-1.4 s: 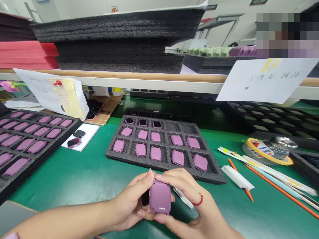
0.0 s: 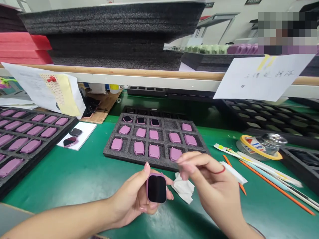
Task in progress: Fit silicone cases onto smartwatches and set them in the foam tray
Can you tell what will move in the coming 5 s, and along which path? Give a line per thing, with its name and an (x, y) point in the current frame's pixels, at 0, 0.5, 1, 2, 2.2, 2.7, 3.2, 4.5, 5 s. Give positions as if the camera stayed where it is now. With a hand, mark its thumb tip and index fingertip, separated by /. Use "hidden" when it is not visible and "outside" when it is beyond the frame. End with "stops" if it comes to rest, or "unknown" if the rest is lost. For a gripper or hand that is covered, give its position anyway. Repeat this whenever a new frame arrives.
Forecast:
purple smartwatch: (157, 189) (157, 189) (158, 189) (165, 203) (165, 202) (162, 203) stops
orange pry stick: (235, 175) (235, 175) (235, 175) (235, 175) (235, 175) (242, 176) (318, 136) outside outside
left hand: (153, 160)/(170, 184) (153, 162)/(168, 183) (155, 162)/(170, 185) (167, 175)/(174, 199) (165, 173)/(177, 201) (173, 209)/(172, 207) (164, 211)/(169, 207) (169, 211)/(171, 208) (167, 211)/(171, 210)
right hand: (183, 163)/(181, 171) (185, 179)/(182, 178) (179, 221)/(156, 212) (165, 172)/(164, 188) (182, 163)/(176, 173) (229, 155)/(235, 160) (296, 127)/(286, 128) (181, 222)/(182, 228) (181, 220)/(179, 233)

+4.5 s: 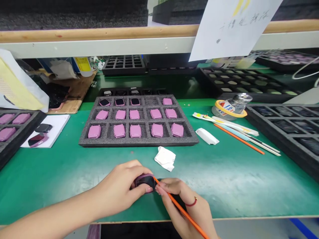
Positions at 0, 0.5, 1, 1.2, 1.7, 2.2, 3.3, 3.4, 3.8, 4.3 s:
purple smartwatch: (145, 182) (144, 181) (146, 182) (145, 182) (145, 182) (145, 182) (146, 181) (145, 182) (140, 166) (134, 166)
orange pry stick: (182, 210) (176, 212) (192, 202) (190, 207) (175, 209) (173, 208) (196, 207) (223, 186) (236, 141) (236, 141)
left hand: (151, 185)/(155, 181) (150, 185)/(154, 182) (151, 185)/(155, 182) (151, 186)/(155, 182) (150, 185)/(155, 182) (150, 185)/(155, 182) (151, 184)/(152, 181) (150, 185)/(150, 182) (141, 152)/(149, 158) (124, 142)/(134, 157)
right hand: (162, 191)/(162, 196) (162, 189)/(160, 201) (161, 185)/(162, 190) (167, 188)/(165, 187) (165, 191)/(162, 199) (165, 192)/(162, 205) (184, 181)/(170, 165) (209, 162)/(194, 148) (198, 141)/(187, 133) (135, 174)/(127, 150)

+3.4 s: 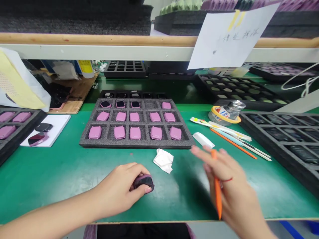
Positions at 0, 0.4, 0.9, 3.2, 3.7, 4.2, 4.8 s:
purple smartwatch: (144, 183) (133, 171) (115, 172) hidden hidden hidden (143, 103)
orange pry stick: (217, 186) (222, 142) stops
stack of purple smartwatches: hidden hidden hidden (102, 100) (106, 105) (112, 113) (139, 168)
left hand: (148, 185)/(148, 183) (141, 153)/(149, 159) (126, 143)/(134, 157) unknown
right hand: (204, 164)/(191, 150) (195, 143)/(185, 136) (135, 175)/(128, 151) (97, 98)/(96, 95) unknown

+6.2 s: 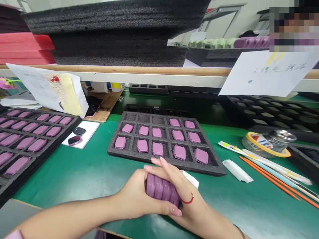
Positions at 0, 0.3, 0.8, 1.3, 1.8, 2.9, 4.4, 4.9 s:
stack of purple smartwatches: (162, 190) (163, 193) (164, 196) (167, 187) (167, 187) (162, 183) (159, 181) (159, 180)
left hand: (186, 220)/(183, 188) (177, 215)/(177, 184) (182, 214)/(184, 188) (186, 218)/(175, 168) (187, 222)/(173, 175) (183, 207)/(166, 171) (177, 201)/(164, 171) (178, 203)/(165, 172)
right hand: (154, 207)/(162, 161) (198, 179)/(176, 143) (152, 208)/(157, 149) (153, 196)/(161, 159) (152, 197)/(157, 159) (176, 170)/(154, 162) (166, 193)/(158, 157) (168, 192)/(159, 152)

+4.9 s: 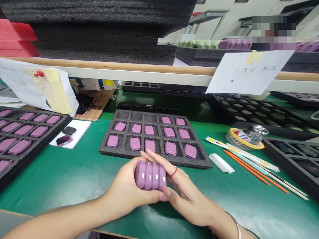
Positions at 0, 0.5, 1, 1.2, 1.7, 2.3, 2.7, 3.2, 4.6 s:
orange pry stick: (247, 167) (247, 167) (247, 167) (247, 167) (241, 159) outside (304, 129) (198, 184) (186, 185)
stack of purple smartwatches: (151, 177) (150, 176) (151, 177) (151, 180) (153, 183) (153, 183) (156, 185) (155, 183) (153, 184)
left hand: (168, 197)/(156, 168) (168, 196)/(155, 168) (168, 197)/(154, 164) (166, 199)/(152, 160) (167, 201)/(159, 174) (166, 202)/(159, 176) (171, 211)/(161, 178) (174, 208)/(159, 179) (172, 206)/(162, 182)
right hand: (159, 187)/(150, 149) (158, 184)/(148, 149) (164, 166)/(151, 150) (189, 162)/(179, 155) (238, 161)/(243, 164) (288, 114)/(279, 117) (282, 119)/(272, 130) (175, 182)/(174, 190) (161, 184)/(164, 194)

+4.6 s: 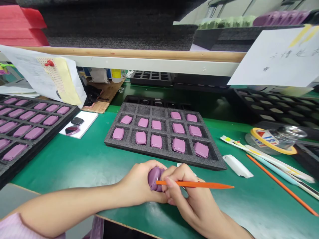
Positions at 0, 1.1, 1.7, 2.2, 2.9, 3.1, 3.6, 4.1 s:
orange pry stick: (194, 185) (194, 193) (203, 198) (199, 202) (197, 202) (201, 199) (199, 202) (195, 200)
right hand: (165, 180)/(168, 190) (165, 184)/(165, 192) (171, 186)/(171, 195) (168, 185)/(168, 197) (167, 185)/(170, 199) (168, 187)/(170, 199) (167, 185)/(170, 199) (167, 184)/(171, 200)

